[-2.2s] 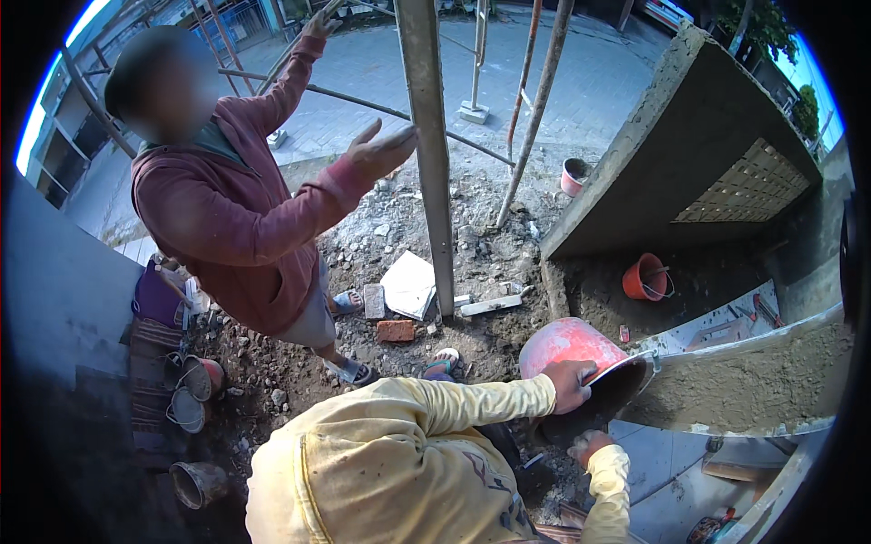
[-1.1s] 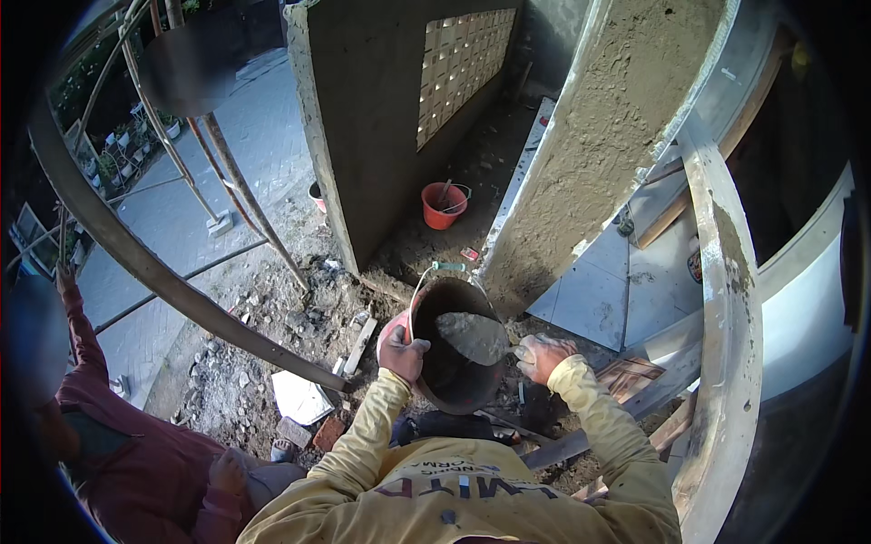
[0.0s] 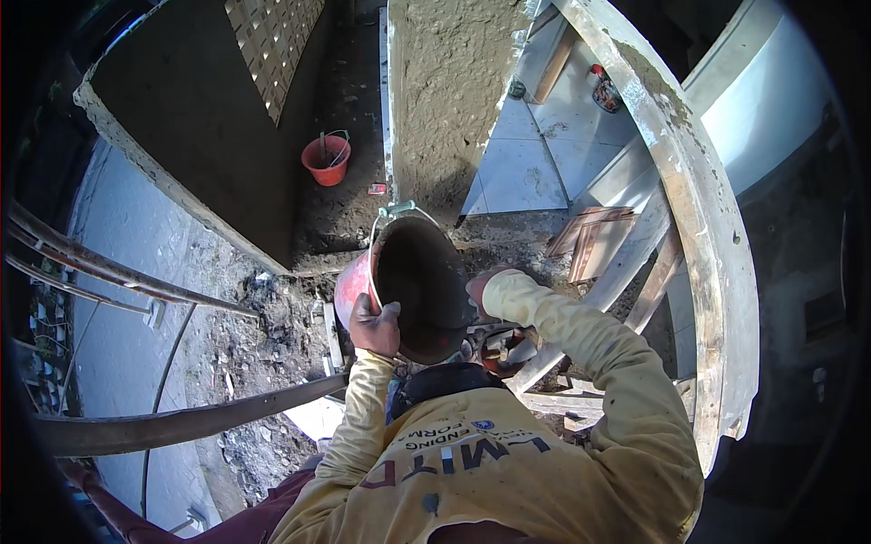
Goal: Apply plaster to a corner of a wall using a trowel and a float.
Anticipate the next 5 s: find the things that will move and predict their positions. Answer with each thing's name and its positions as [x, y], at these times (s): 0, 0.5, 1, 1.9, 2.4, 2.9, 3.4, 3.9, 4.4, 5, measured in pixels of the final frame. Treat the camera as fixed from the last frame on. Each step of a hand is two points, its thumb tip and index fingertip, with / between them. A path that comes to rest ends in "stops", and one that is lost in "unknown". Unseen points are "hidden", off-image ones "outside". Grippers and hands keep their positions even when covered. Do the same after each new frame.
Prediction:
worn red mortar bucket with green grip: [406, 288] [405, 300] [382, 308] [435, 288] [410, 294] [381, 288] [376, 279] [403, 266] [409, 279] [379, 287]
steel trowel with wooden handle: [458, 199] [426, 260] [457, 106] [446, 254] [494, 66] [488, 65] [454, 181] [434, 251] [491, 192] outside
left hand: [392, 306]/[383, 310] [371, 315]/[364, 301] [354, 324]/[347, 311] [404, 289]/[398, 278] [375, 304]/[369, 283] [345, 306]/[336, 283] [374, 300]/[363, 312] [375, 284]/[363, 291] [366, 296]/[358, 276] [342, 311]/[332, 289]
right hand: [479, 303]/[480, 292] [469, 279]/[471, 256] [497, 152]/[489, 144] [479, 268]/[481, 252] [588, 63]/[580, 61] [521, 90]/[519, 106] [445, 330]/[444, 316] [447, 292]/[455, 267] [560, 212]/[547, 178] outside

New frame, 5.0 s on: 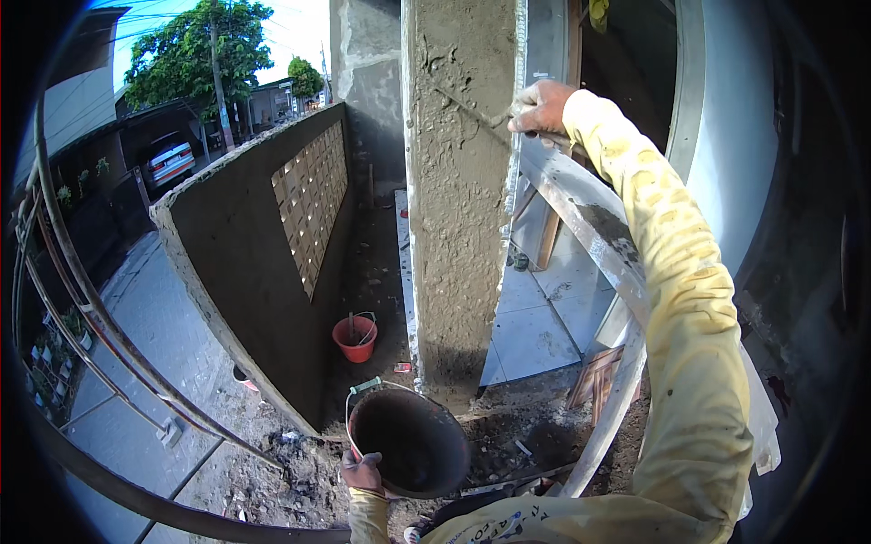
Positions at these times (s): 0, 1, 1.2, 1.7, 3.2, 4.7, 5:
worn red mortar bucket with green grip: [408, 442] [460, 414] [452, 425] [417, 410] [388, 451] [370, 450] [358, 456]
steel trowel with wooden handle: [487, 120] [473, 374] [484, 313] [479, 332] [428, 412] [451, 343] [542, 223]
left hand: [376, 460]/[368, 443] [417, 420]/[412, 417] [413, 433]/[405, 428] [382, 427]/[375, 415] [357, 461]/[350, 452] [337, 457]/[332, 448] [323, 462]/[318, 453]
right hand: [509, 133]/[524, 131] [507, 384]/[504, 372] [530, 329]/[527, 308] [513, 353]/[516, 350] [435, 437]/[440, 434] [445, 374]/[435, 358] [477, 202]/[514, 209]

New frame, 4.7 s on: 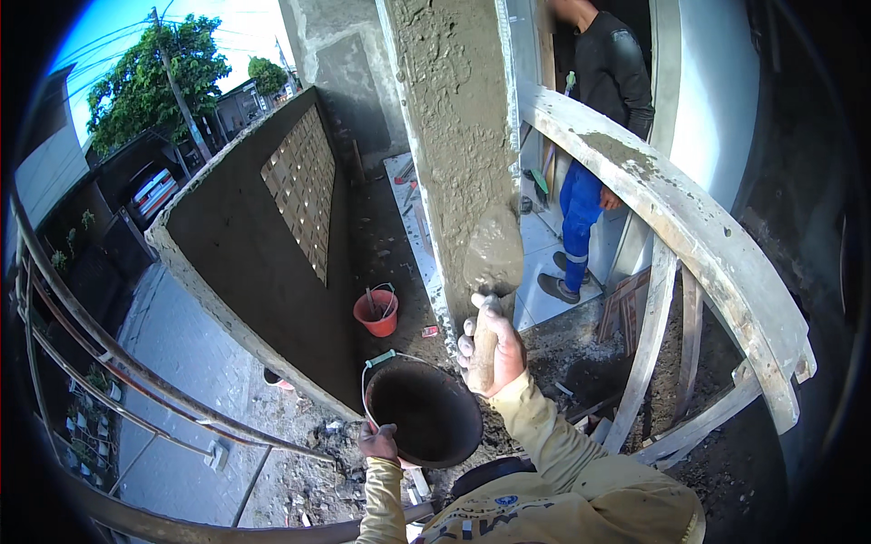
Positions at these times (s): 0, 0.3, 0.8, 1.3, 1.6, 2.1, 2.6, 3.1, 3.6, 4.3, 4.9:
worn red mortar bucket with green grip: [422, 412] [411, 421] [409, 425] [429, 398] [428, 384] [429, 394] [442, 400] [467, 393] [446, 368] [456, 391] [459, 385]
steel trowel with wooden handle: [490, 279] [557, 144] [412, 233] [445, 422] [442, 401] [454, 393] [468, 408] [474, 372] [483, 315] [483, 28] [464, 77]
left hand: [390, 427]/[384, 419] [377, 436]/[371, 427] [377, 440]/[369, 434] [408, 422]/[402, 423] [401, 411]/[396, 404] [404, 410]/[398, 412] [422, 411]/[414, 414] [445, 399]/[435, 404] [410, 394]/[400, 382] [430, 420]/[418, 409] [430, 411]/[421, 403]
right hand: [492, 311]/[476, 298] [489, 131]/[525, 135] [405, 287]/[412, 269] [435, 416]/[438, 428] [440, 405]/[439, 415] [457, 422]/[461, 419] [475, 423]/[478, 426] [495, 424]/[492, 418] [537, 307]/[523, 289] [517, 34]/[517, 46] [516, 81]/[502, 70]

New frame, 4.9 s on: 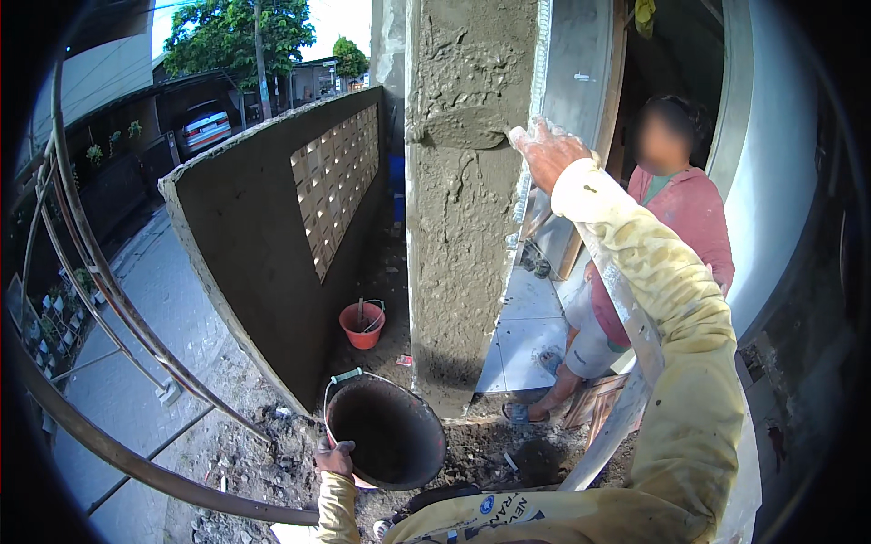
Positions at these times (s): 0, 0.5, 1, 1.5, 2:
worn red mortar bucket with green grip: [385, 432] [387, 435] [385, 444] [397, 478] [414, 501]
steel trowel with wooden handle: [479, 132] [501, 16] [565, 144] [420, 486] [418, 531]
left hand: [348, 445]/[343, 434] [351, 449]/[345, 433] [349, 459]/[341, 444] [371, 480]/[362, 480] [399, 504]/[395, 498]
right hand: [535, 151]/[524, 135] [536, 33]/[537, 13] [548, 154]/[562, 147] [414, 502]/[421, 499] [417, 532]/[419, 532]

